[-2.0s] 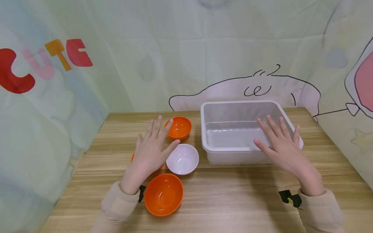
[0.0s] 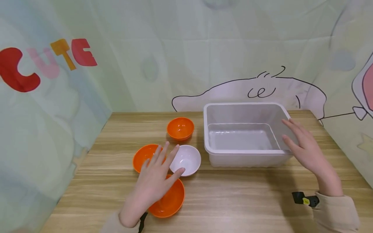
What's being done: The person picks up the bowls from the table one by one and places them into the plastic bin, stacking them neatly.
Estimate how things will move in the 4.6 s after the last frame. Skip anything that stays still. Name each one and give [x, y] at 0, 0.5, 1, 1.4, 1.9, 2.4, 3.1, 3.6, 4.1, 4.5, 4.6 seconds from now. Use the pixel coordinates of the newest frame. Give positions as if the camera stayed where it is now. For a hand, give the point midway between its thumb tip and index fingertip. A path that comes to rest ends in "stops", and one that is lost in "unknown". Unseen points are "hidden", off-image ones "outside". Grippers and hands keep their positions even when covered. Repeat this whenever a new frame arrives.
left hand: [175, 156] [174, 163] [175, 170] [175, 175] [176, 183] [176, 189] [175, 194] stops
right hand: [274, 127] [277, 127] [280, 127] [283, 127] [284, 129] [286, 129] [289, 130] stops

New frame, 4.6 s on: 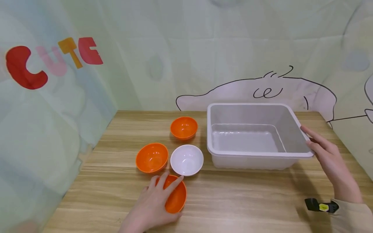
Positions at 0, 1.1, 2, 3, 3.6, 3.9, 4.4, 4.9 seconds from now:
orange plastic bowl: [168, 195] [169, 191] [177, 185] [190, 174] [196, 169] [200, 167] [207, 162] [212, 156]
left hand: [177, 192] [177, 190] [183, 184] [196, 175] [202, 170] [205, 168] [212, 163] [216, 157]

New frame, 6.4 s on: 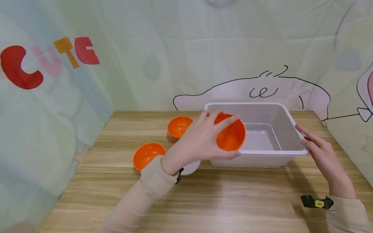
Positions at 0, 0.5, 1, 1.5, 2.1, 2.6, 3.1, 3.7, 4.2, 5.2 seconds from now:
orange plastic bowl: [228, 133] [237, 128] [249, 122] [255, 119] [262, 116] [263, 115] [265, 113] [265, 116] [262, 120] [261, 124]
left hand: [231, 135] [239, 130] [250, 123] [257, 119] [265, 118] [265, 115] [268, 115] [269, 118] [266, 121] [264, 125]

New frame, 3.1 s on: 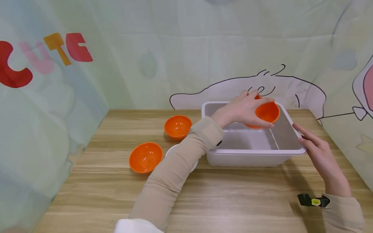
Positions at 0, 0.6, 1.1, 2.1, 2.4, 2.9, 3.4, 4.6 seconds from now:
orange plastic bowl: [263, 113] [263, 115] [260, 119] [258, 123] [257, 123] [255, 126] [254, 129] [252, 134]
left hand: [266, 114] [267, 117] [263, 120] [261, 124] [261, 124] [258, 125] [257, 130] [254, 137]

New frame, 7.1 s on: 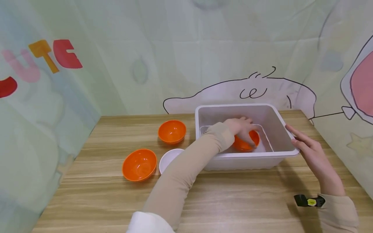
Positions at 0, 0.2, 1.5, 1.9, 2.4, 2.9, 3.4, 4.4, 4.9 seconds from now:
left hand: [250, 138] [253, 136] [261, 124] [261, 124] [261, 125] [260, 129] [253, 133] [243, 141] [235, 149]

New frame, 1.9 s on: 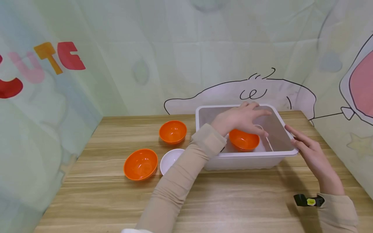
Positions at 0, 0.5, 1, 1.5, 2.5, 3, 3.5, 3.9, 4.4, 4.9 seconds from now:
left hand: [261, 124] [260, 125] [259, 129] [252, 132] [243, 141] [235, 148] [225, 154] [219, 158] [208, 160] [198, 162]

